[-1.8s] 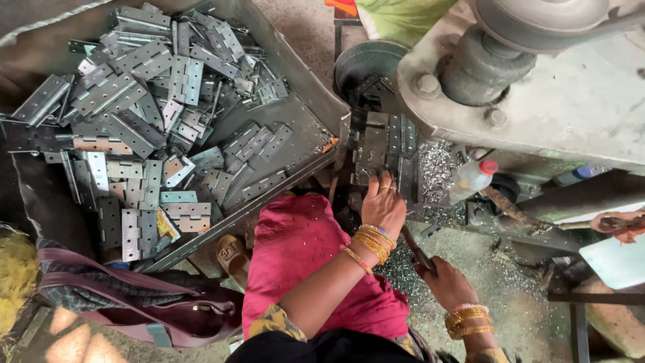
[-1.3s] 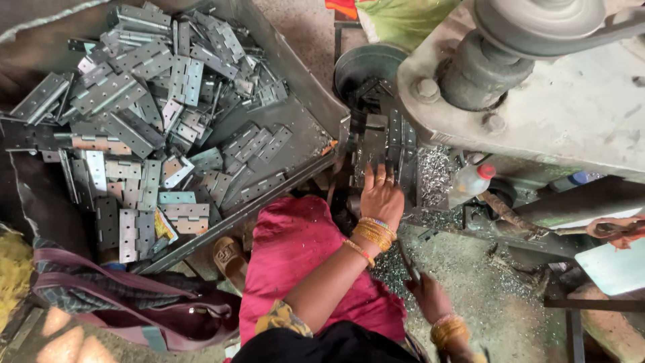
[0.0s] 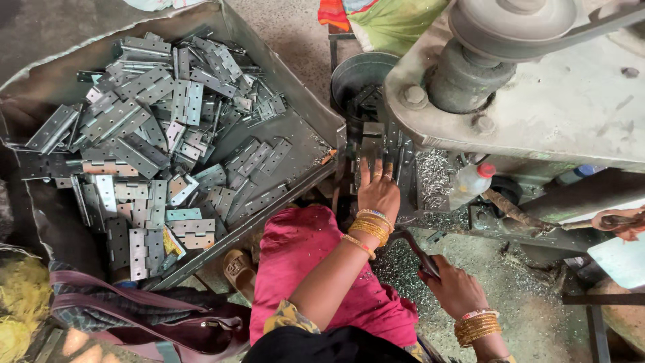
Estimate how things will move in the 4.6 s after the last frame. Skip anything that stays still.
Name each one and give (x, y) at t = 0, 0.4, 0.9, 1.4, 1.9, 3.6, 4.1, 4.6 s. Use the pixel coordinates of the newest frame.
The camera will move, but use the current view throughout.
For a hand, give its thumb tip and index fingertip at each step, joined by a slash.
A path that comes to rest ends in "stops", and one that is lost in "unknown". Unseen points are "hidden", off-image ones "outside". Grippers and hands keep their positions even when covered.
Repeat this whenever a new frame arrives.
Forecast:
metal lever handle: (420, 254) (415, 272) (419, 260) (419, 251) (424, 249) (415, 263) (429, 268) (419, 248)
steel hinge: (399, 166) (402, 159) (406, 148) (401, 167) (401, 173) (393, 154) stops
left hand: (389, 185)/(391, 172) (390, 183)/(390, 173) (390, 183)/(392, 166) (397, 202)/(386, 177) (411, 195)/(409, 190) (383, 188)/(384, 172) (326, 177)/(322, 165) (260, 165)/(259, 160)
right hand: (425, 272)/(434, 265) (412, 286)/(420, 288) (417, 277)/(429, 280) (437, 270)/(444, 255) (435, 266)/(441, 251) (411, 287)/(420, 293) (439, 256)/(440, 255) (431, 249)/(438, 240)

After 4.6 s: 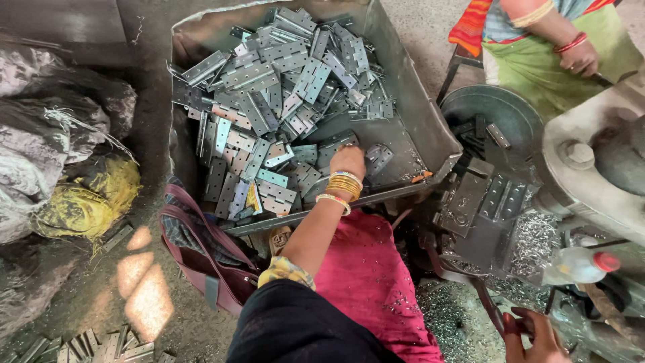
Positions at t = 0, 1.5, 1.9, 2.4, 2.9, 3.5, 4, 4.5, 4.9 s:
metal lever handle: (493, 311) (486, 312) (482, 313) (467, 326) (468, 334) (485, 321) (486, 308) (478, 317) (474, 322)
steel hinge: (504, 198) (517, 195) (525, 187) (520, 154) hidden hidden hidden hidden hidden
steel hinge: (348, 153) (500, 227) (509, 220) (514, 204) (520, 205) (529, 231) (508, 234) (509, 225) (514, 215)
left hand: (360, 160)/(360, 156) (489, 252)/(483, 248) (486, 245)/(484, 238) (494, 228)/(492, 220) (492, 225)/(495, 215) (514, 254)/(513, 244) (480, 257)/(477, 256) (479, 249)/(477, 243) (479, 240)/(482, 228)
right hand: (508, 318)/(519, 313) (486, 344)/(497, 344) (471, 348)/(480, 356) (468, 340)/(476, 342) (454, 342)/(464, 353) (479, 329)/(496, 330) (485, 332)/(504, 337) (470, 346)/(478, 351) (464, 347)/(475, 356)

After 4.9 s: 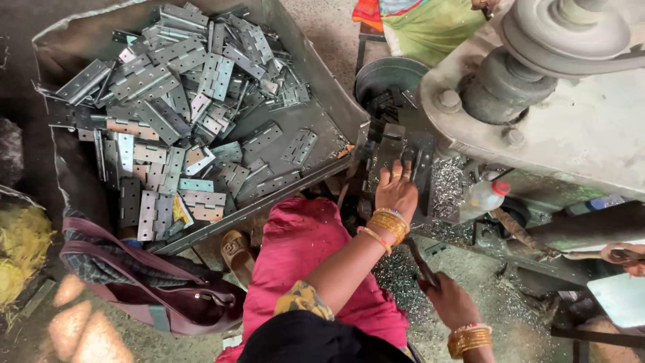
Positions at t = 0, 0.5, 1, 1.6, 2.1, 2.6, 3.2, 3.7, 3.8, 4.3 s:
metal lever handle: (421, 264) (415, 276) (445, 259) (436, 251) (436, 251) (425, 234) (418, 275) (424, 270) (423, 261) (415, 274)
steel hinge: (417, 161) (407, 156) (416, 153) (416, 153) (416, 153) (416, 153) (428, 140) (429, 138) (430, 131) hidden
steel hinge: (262, 137) (262, 137) (261, 130) (284, 141) (283, 151) (411, 180) (417, 179) (419, 177) (421, 169) (420, 156)
left hand: (403, 192)/(403, 181) (406, 189)/(402, 178) (293, 147)/(290, 139) (281, 149)/(270, 135) (282, 160)/(281, 150) (403, 202)/(408, 192) (408, 196)/(404, 184) (411, 193)/(407, 185) (410, 190)/(406, 183) (414, 180)/(412, 171)
right hand: (416, 289)/(427, 293) (415, 290)/(423, 288) (467, 245)/(474, 246) (458, 225)/(463, 225) (461, 215)/(467, 211) (443, 247)/(455, 234) (413, 287)/(421, 287) (421, 285)/(428, 290) stops

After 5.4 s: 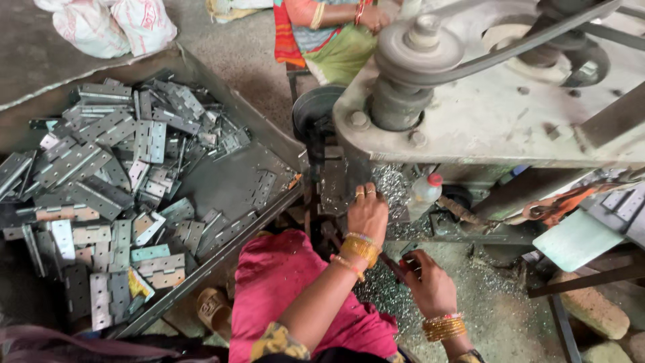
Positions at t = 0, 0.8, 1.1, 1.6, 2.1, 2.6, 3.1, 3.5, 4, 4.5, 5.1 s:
metal lever handle: (394, 267) (392, 285) (389, 286) (390, 285) (390, 276) (395, 262) (391, 252) (392, 245) (396, 268) (393, 281) (397, 268)
steel hinge: (365, 188) (365, 193) (364, 184) (364, 175) (349, 164) (366, 167) (366, 167) (366, 167) (366, 162) (361, 161) (360, 158)
steel hinge: (261, 189) (261, 189) (261, 189) (261, 189) (261, 189) (267, 174) (261, 173) (362, 198) (369, 196) (363, 196) (361, 191)
left hand: (374, 203)/(373, 196) (364, 213)/(362, 207) (362, 209)/(359, 201) (359, 203)/(358, 186) (347, 197)/(345, 184) (261, 187)/(246, 172) (255, 187)/(246, 185) (351, 219)/(354, 209) (369, 216)/(364, 210) (366, 215)/(361, 205) (360, 208)/(357, 201)
right hand: (407, 268)/(410, 256) (394, 301)/(403, 301) (388, 299)/(399, 303) (387, 298)/(398, 299) (387, 298)/(397, 297) (409, 261)/(416, 253) (408, 257)/(412, 251) (407, 254)/(414, 247) (399, 287)/(407, 283) (394, 292)/(403, 292) (395, 297)/(405, 298)

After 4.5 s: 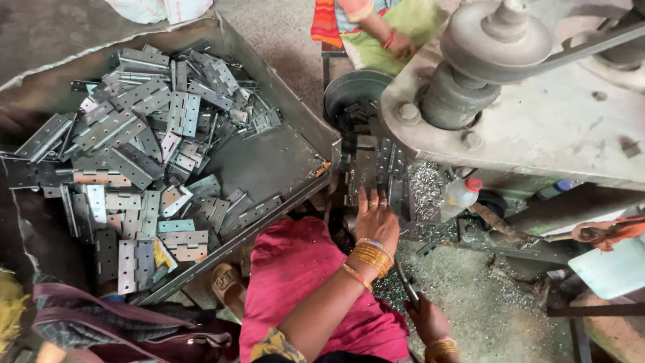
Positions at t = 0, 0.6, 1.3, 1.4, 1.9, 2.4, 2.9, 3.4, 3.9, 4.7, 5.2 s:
metal lever handle: (406, 284) (411, 272) (412, 290) (412, 274) (414, 263) (416, 250) (406, 283) (410, 283) (411, 270) (408, 281) (404, 279)
steel hinge: (391, 196) (390, 190) (396, 172) (390, 166) (401, 189) (397, 192) (390, 196) (392, 191) (391, 185) (392, 175) (388, 165)
left hand: (390, 215)/(385, 205) (383, 207)/(381, 201) (386, 199)/(384, 186) (382, 207)/(381, 193) (402, 221)/(400, 208) (392, 232)/(391, 224) (387, 214)/(385, 211) (386, 211)/(383, 204) (385, 204)/(383, 201) (388, 196)/(390, 181) (363, 197)/(362, 182)
right hand: (409, 296)/(418, 297) (409, 301)/(419, 303) (399, 301)/(407, 298) (409, 282)/(416, 276) (412, 244)/(418, 243) (429, 258)/(438, 241) (406, 291)/(416, 291) (408, 296)/(419, 296) (413, 285)/(424, 290) (406, 296)/(415, 299) (409, 293)/(418, 284)

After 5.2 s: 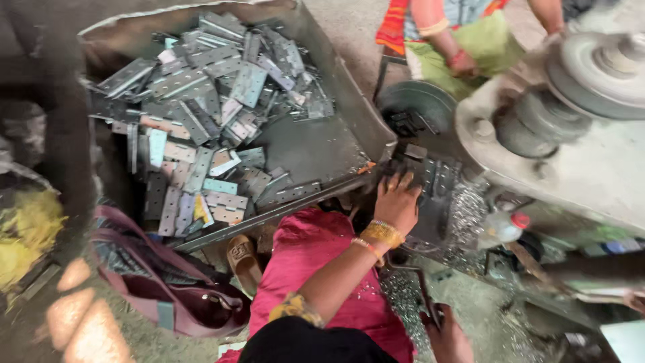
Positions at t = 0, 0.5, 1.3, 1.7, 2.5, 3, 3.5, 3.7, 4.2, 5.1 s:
metal lever handle: (428, 299) (455, 289) (451, 293) (449, 286) (433, 300) (432, 304) (435, 301) (427, 305) (436, 315) (448, 288)
steel hinge: (437, 176) (437, 176) (437, 176) (437, 176) (456, 171) (460, 168) (453, 164) hidden hidden hidden
steel hinge: (297, 192) (327, 170) (370, 168) (441, 215) (447, 208) (451, 201) (448, 192) (446, 183) (463, 189) (445, 216)
left hand: (412, 207)/(414, 192) (321, 167)/(324, 165) (357, 177)/(361, 169) (434, 233)/(433, 226) (434, 227)/(434, 218) (436, 220)/(435, 216) (430, 221)/(434, 205) (433, 211)/(436, 197) (443, 207)/(445, 194) (427, 236)/(428, 229)
right hand: (431, 315)/(442, 308) (472, 292)/(483, 288) (467, 296)/(477, 291) (458, 300)/(471, 287) (434, 317)/(440, 320) (429, 316)/(434, 319) (428, 319)/(435, 326) (426, 309)/(435, 317) (426, 319)/(436, 320) (441, 305)/(458, 306)

